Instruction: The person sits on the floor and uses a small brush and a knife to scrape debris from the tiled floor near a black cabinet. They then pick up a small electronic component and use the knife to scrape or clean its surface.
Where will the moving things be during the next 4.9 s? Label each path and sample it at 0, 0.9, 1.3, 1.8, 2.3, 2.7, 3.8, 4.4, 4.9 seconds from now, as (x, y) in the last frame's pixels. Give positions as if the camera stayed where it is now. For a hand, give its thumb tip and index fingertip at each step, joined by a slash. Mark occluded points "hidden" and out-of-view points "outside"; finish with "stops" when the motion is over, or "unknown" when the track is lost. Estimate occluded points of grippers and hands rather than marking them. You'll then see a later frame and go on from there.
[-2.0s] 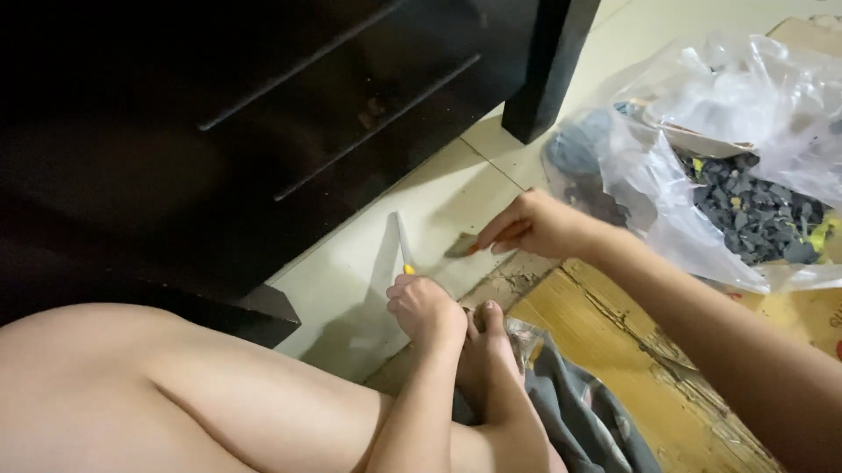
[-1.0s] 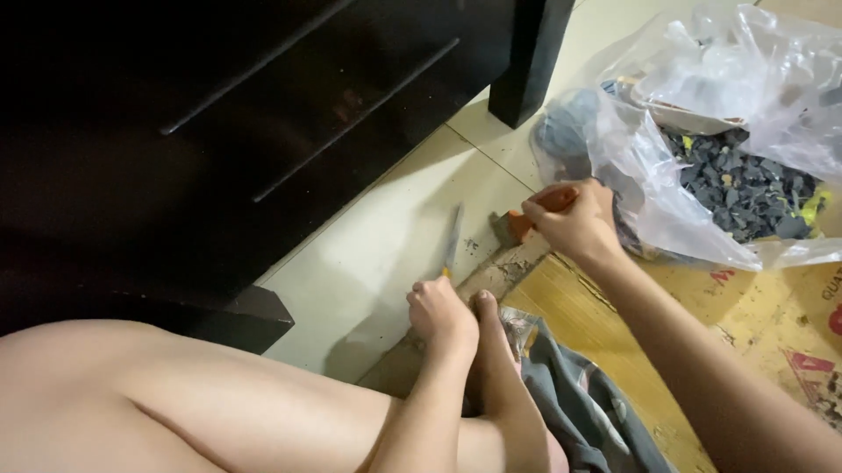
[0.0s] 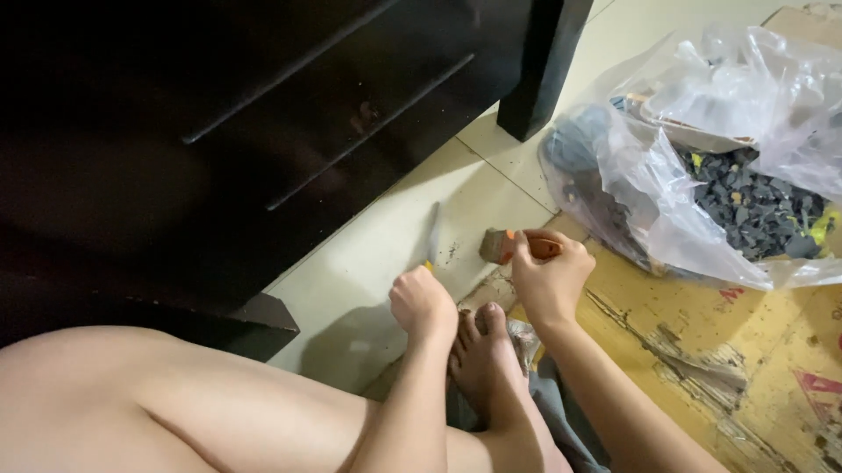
yellow-handled knife: (430, 255) (443, 260) (476, 208) (683, 124) (726, 174) (717, 163) (411, 301) (420, 274) (428, 264)
orange-handled paintbrush: (517, 246) (477, 246) (530, 208) (839, 188) (825, 200) (810, 229) (455, 237) (511, 232) (487, 246)
left hand: (424, 285)/(426, 292) (464, 313)/(447, 302) (472, 254)/(475, 260) (650, 164)/(642, 174) (696, 221)/(687, 220) (696, 205)/(686, 210) (458, 320)/(449, 326) (416, 307)/(413, 311) (420, 297)/(424, 303)
right hand: (520, 242)/(518, 237) (482, 240)/(481, 237) (533, 198)/(536, 194) outside outside outside (452, 255)/(438, 256) (517, 212)/(524, 212) (495, 231)/(502, 229)

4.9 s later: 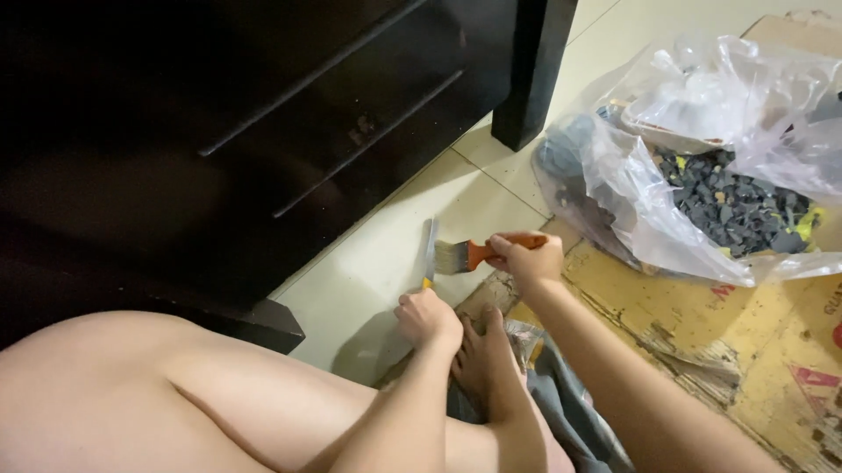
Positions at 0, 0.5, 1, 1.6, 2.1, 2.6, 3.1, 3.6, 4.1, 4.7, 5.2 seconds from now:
yellow-handled knife: (429, 272) (436, 259) (593, 161) (724, 179) (526, 196) (420, 288) (423, 277) (425, 274) (644, 135) (794, 234) outside
orange-handled paintbrush: (485, 252) (493, 248) (668, 188) (806, 196) (668, 177) (505, 218) (475, 249) (469, 266) (732, 172) outside outside
left hand: (422, 304)/(426, 310) (420, 290)/(427, 292) (539, 208)/(536, 202) (634, 203)/(628, 203) (509, 241)/(510, 236) (424, 311)/(435, 316) (424, 312)/(441, 316) (430, 313)/(442, 318) (602, 207)/(595, 203) (713, 264)/(684, 249) (753, 279)/(716, 260)
right hand: (493, 237)/(499, 235) (504, 237)/(509, 237) (698, 186)/(701, 194) outside (708, 171)/(711, 178) (519, 207)/(525, 209) (471, 245)/(477, 239) (475, 262)/(478, 259) (750, 162)/(769, 160) outside outside

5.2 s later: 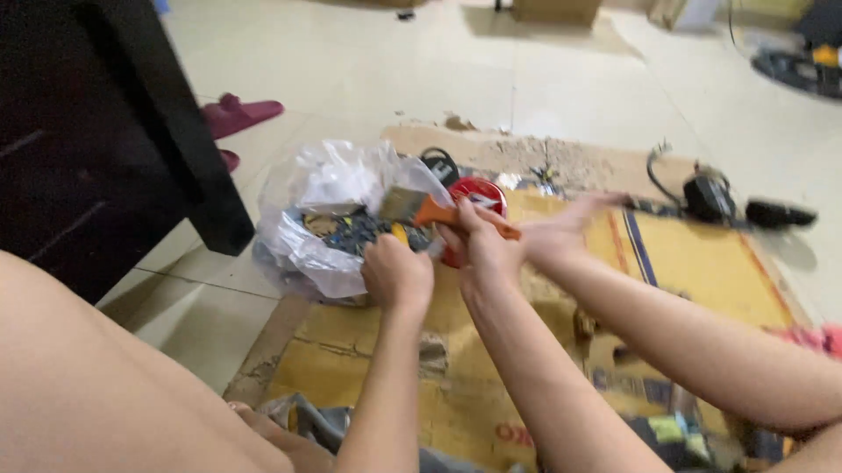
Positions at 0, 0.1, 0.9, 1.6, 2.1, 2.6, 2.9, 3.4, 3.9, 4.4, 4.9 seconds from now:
yellow-handled knife: (397, 230) (399, 234) (369, 227) (562, 285) (523, 267) (535, 294) stops
orange-handled paintbrush: (442, 214) (441, 221) (448, 229) (526, 287) (541, 289) stops
green and black circuit board: (651, 427) (651, 427) hidden hidden hidden hidden hidden hidden (558, 364) (550, 331) (541, 331)
left hand: (417, 254)/(400, 252) (401, 255)/(395, 258) (370, 266)/(370, 268) (540, 317)/(542, 316) (515, 299)/(512, 299) (583, 341)/(577, 321) (619, 377)/(613, 358) (622, 392)/(608, 386) (584, 371)/(556, 334) (556, 341)/(541, 318) (536, 321)/(529, 323)
right hand: (464, 201)/(497, 213) (462, 210)/(533, 204) (468, 215)/(474, 223) (562, 274)/(560, 308) (605, 279)/(592, 288) (578, 295)/(581, 297) (591, 296)/(600, 307) (615, 306)/(618, 321) (627, 328)/(611, 315) (601, 330)/(591, 318) (573, 326)/(561, 324)

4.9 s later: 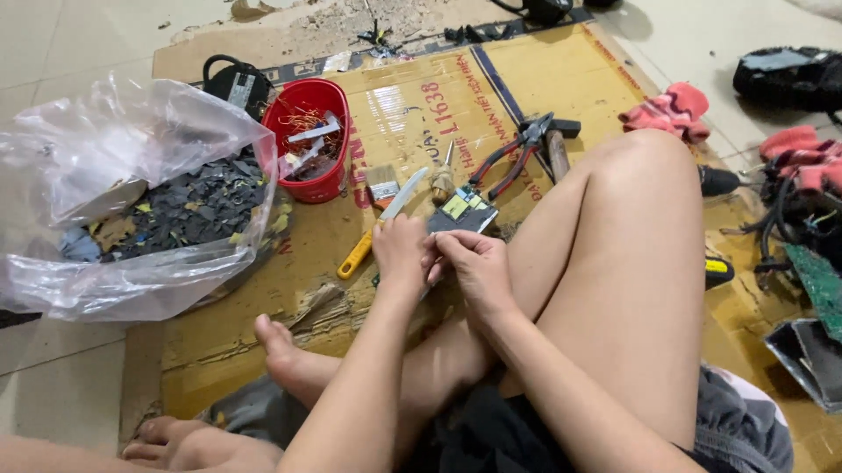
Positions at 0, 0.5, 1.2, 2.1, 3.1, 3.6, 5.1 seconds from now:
left hand: (421, 235)/(417, 239) (445, 271)/(413, 245) (345, 227)/(380, 228) (326, 250)/(360, 265) (270, 297)/(267, 291) (377, 267)/(370, 270) (382, 271)/(381, 277)
right hand: (437, 241)/(425, 244) (456, 222)/(451, 236) (453, 214)/(374, 233) (379, 232)/(353, 271) (449, 224)/(448, 231) (462, 220)/(460, 230) (464, 248)/(458, 234)

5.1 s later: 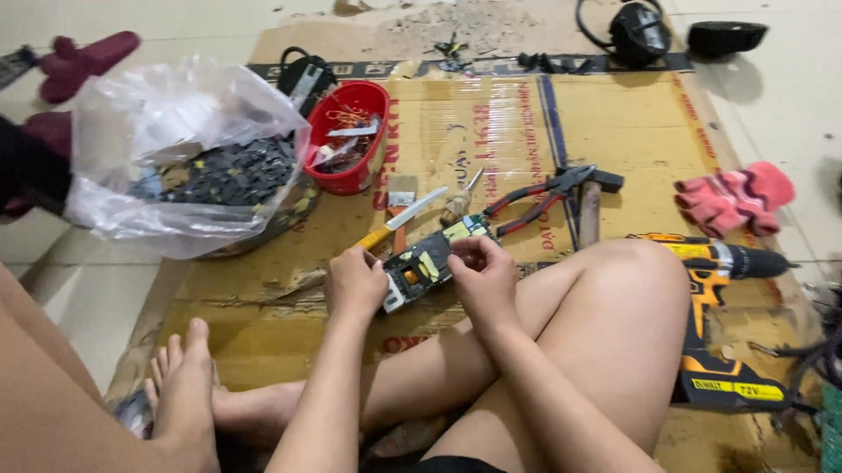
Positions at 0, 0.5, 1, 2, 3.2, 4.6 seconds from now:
yellow-handled knife: (391, 226) (391, 226) (410, 221) (563, 173) stops
orange-handled paintbrush: (400, 221) (400, 221) (400, 221) (432, 221) (526, 181) (526, 181)
green and black circuit board: (432, 261) (432, 261) (432, 261) (445, 256) (385, 262) (375, 267)
short wooden-handled screwdriver: (459, 204) (459, 204) (483, 201) (444, 190) (476, 264) (417, 243)
left hand: (379, 266)/(379, 271) (403, 260)/(395, 259) (381, 244)/(369, 235) (455, 303)/(429, 248) (423, 293)/(402, 237) (433, 283)/(409, 244)
right hand: (452, 264)/(451, 250) (488, 232)/(479, 251) (469, 206)/(506, 188) (412, 211)/(429, 210) (467, 278)/(487, 270) (443, 256)/(448, 265)

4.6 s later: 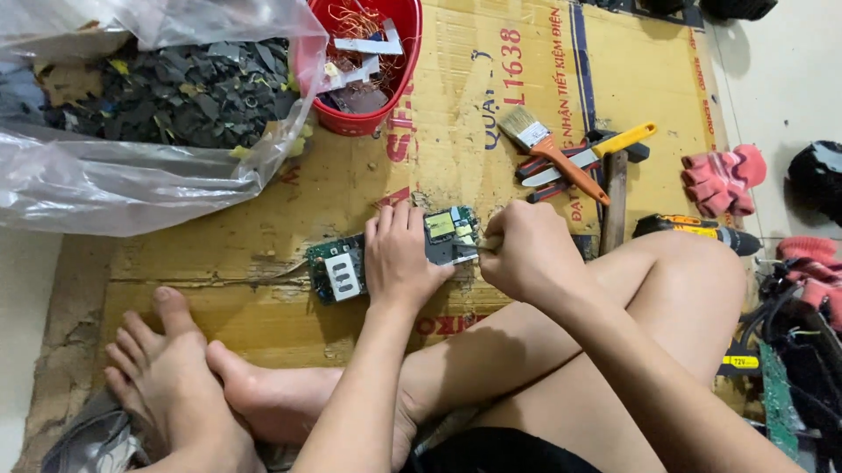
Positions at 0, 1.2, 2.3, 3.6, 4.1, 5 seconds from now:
short wooden-handled screwdriver: (489, 244) (457, 277) (455, 282) (467, 300) (503, 263) (445, 280)
left hand: (447, 264)/(422, 217) (447, 251)/(420, 200) (463, 221)/(454, 220) (462, 230)/(463, 236) (384, 209)/(383, 216) (392, 213)/(390, 216)
right hand: (500, 253)/(504, 263) (451, 312)/(470, 275) (446, 313)/(463, 292) (464, 328)/(476, 303) (502, 281)/(490, 258) (440, 306)/(454, 283)

